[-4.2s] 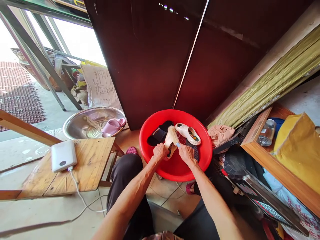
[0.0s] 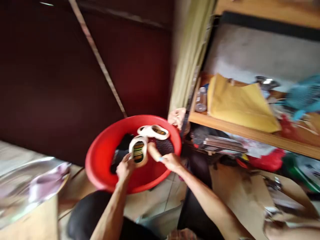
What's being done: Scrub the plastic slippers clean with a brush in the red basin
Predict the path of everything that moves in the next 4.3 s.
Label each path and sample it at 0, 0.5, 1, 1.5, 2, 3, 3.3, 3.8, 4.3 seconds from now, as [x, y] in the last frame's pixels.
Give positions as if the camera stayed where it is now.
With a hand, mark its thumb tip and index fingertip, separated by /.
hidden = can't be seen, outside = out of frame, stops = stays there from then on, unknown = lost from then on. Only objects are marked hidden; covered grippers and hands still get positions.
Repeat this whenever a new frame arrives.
wooden scrub brush with blue grip: [155, 153] [145, 160] [143, 151] [136, 160] [135, 165] [144, 147] [147, 149] [146, 158] [146, 159]
white plastic slipper with striped insole: hidden [139, 154] [134, 154] [129, 154] [130, 155] [132, 158] [133, 159] [134, 161] [134, 163]
right hand: [159, 162]/[160, 165] [159, 168]/[156, 164] [153, 160]/[151, 158] [153, 168]/[150, 165] [153, 170]/[151, 169] [152, 154]/[152, 154] [155, 156]/[155, 155] [158, 165]/[157, 163] [154, 166]/[153, 165]

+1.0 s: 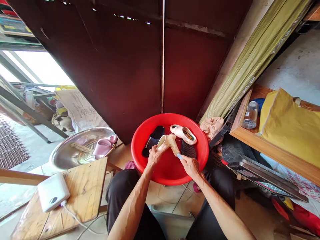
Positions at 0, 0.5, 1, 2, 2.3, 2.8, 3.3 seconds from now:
wooden scrub brush with blue grip: [175, 147] [169, 154] [169, 158] [177, 144] [179, 146] [176, 154] [176, 156]
white plastic slipper with striped insole: [167, 147] [163, 146] [164, 147] [165, 150] [165, 151] [166, 153] [165, 155]
right hand: [182, 159]/[180, 156] [182, 167]/[179, 163] [183, 169]/[180, 167] [183, 154]/[182, 153] [185, 156]/[184, 155] [186, 166]/[184, 163] [182, 165]/[181, 164]

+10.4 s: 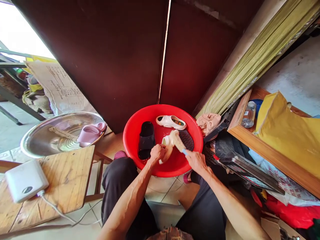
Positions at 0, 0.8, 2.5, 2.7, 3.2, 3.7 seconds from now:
wooden scrub brush with blue grip: [178, 143] [173, 143] [175, 146] [174, 149] [172, 139] [176, 148]
white plastic slipper with striped insole: [167, 147] [164, 143] [160, 143] [161, 144] stops
left hand: [166, 150]/[166, 150] [162, 146]/[163, 146] [152, 146]/[148, 143] [155, 148]/[150, 144] [151, 142]/[148, 143] [158, 147]/[154, 146]
right hand: [187, 157]/[185, 153] [180, 156]/[178, 151] [181, 157]/[179, 154] [182, 161]/[178, 160] [177, 150]/[176, 149] [181, 157]/[179, 158]

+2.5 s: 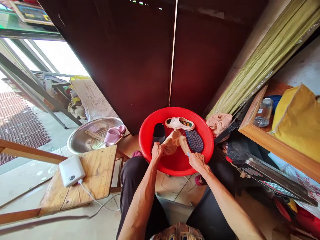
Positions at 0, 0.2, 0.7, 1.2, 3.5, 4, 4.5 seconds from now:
wooden scrub brush with blue grip: [185, 146] [184, 149] [182, 139] [186, 148] [182, 147] [183, 146] [178, 137]
left hand: [164, 146]/[160, 143] [166, 147]/[162, 144] [163, 142]/[160, 143] [168, 147]/[165, 146] [174, 153]/[171, 157] unknown
right hand: [191, 157]/[189, 154] [192, 160]/[189, 160] [187, 150]/[186, 149] [191, 157]/[189, 158] [186, 157]/[185, 156] [186, 151]/[186, 154] [182, 144]/[180, 146]

